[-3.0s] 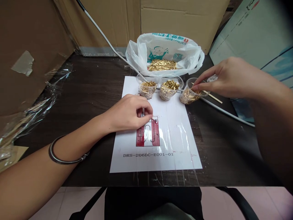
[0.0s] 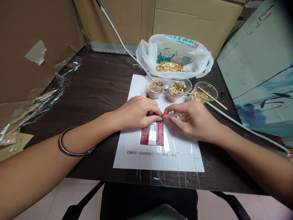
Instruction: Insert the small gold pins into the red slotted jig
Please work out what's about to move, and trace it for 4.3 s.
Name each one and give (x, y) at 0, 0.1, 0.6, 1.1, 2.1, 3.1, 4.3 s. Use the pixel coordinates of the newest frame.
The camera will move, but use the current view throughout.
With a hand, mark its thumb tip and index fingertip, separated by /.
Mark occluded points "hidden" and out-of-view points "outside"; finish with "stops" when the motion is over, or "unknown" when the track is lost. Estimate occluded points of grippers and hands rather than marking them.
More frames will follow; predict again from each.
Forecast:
crumpled white tissue: (179, 116) (180, 116) (178, 114) (173, 110) (173, 112) (171, 115) (177, 107)
right hand: (169, 118)/(164, 118) (170, 118)/(165, 118) (167, 117)/(165, 117) (170, 110)/(164, 110) (166, 114)/(164, 112) (164, 118)/(163, 118) (173, 106)/(169, 102)

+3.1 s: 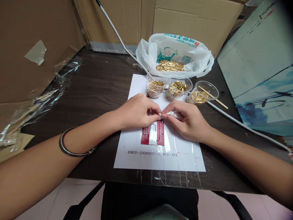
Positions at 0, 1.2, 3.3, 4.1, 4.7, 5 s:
crumpled white tissue: (171, 114) (177, 106) hidden hidden hidden hidden
left hand: (160, 116)/(161, 119) (160, 117)/(162, 118) (163, 111)/(163, 117) stops
right hand: (164, 117)/(163, 117) (174, 105)/(170, 101) (166, 64)/(181, 62) (167, 57)/(168, 58) (156, 82)/(153, 83) (157, 82)/(154, 84)

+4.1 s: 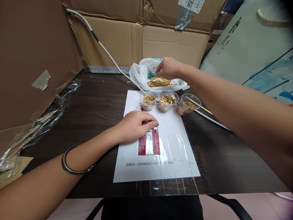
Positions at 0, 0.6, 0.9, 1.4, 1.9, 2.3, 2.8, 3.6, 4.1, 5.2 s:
crumpled white tissue: hidden hidden hidden hidden (170, 101) (176, 107) (184, 115) (174, 120) (172, 122) (170, 123)
small gold pin: hidden hidden hidden (148, 93) (155, 113) hidden hidden hidden hidden hidden
small gold pin: hidden hidden hidden hidden hidden hidden (163, 110) (158, 121) (156, 124) (157, 126)
left hand: (157, 123)/(156, 129) (157, 123)/(156, 130) (157, 124)/(157, 129) (157, 122)/(157, 127) (157, 115)/(158, 116) (156, 114)/(158, 112) (155, 120)/(157, 122) (156, 125)/(157, 126) (155, 127)/(157, 128) (155, 127)/(157, 127)
right hand: (156, 76)/(157, 77) (148, 97)/(146, 98) (149, 97)/(147, 99) (151, 93)/(150, 94) (160, 108)/(159, 111) (166, 99)/(166, 97) (167, 108)/(164, 109) (161, 119)/(160, 120) (160, 124)/(158, 126) (158, 125)/(156, 127)

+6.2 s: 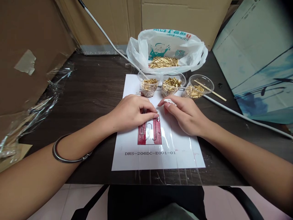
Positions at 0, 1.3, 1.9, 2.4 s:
crumpled white tissue: (169, 102) (166, 105) (161, 111) (162, 110)
right hand: (166, 104)/(162, 110) (163, 108)/(163, 109) (161, 115)/(155, 114) (161, 111)/(159, 113)

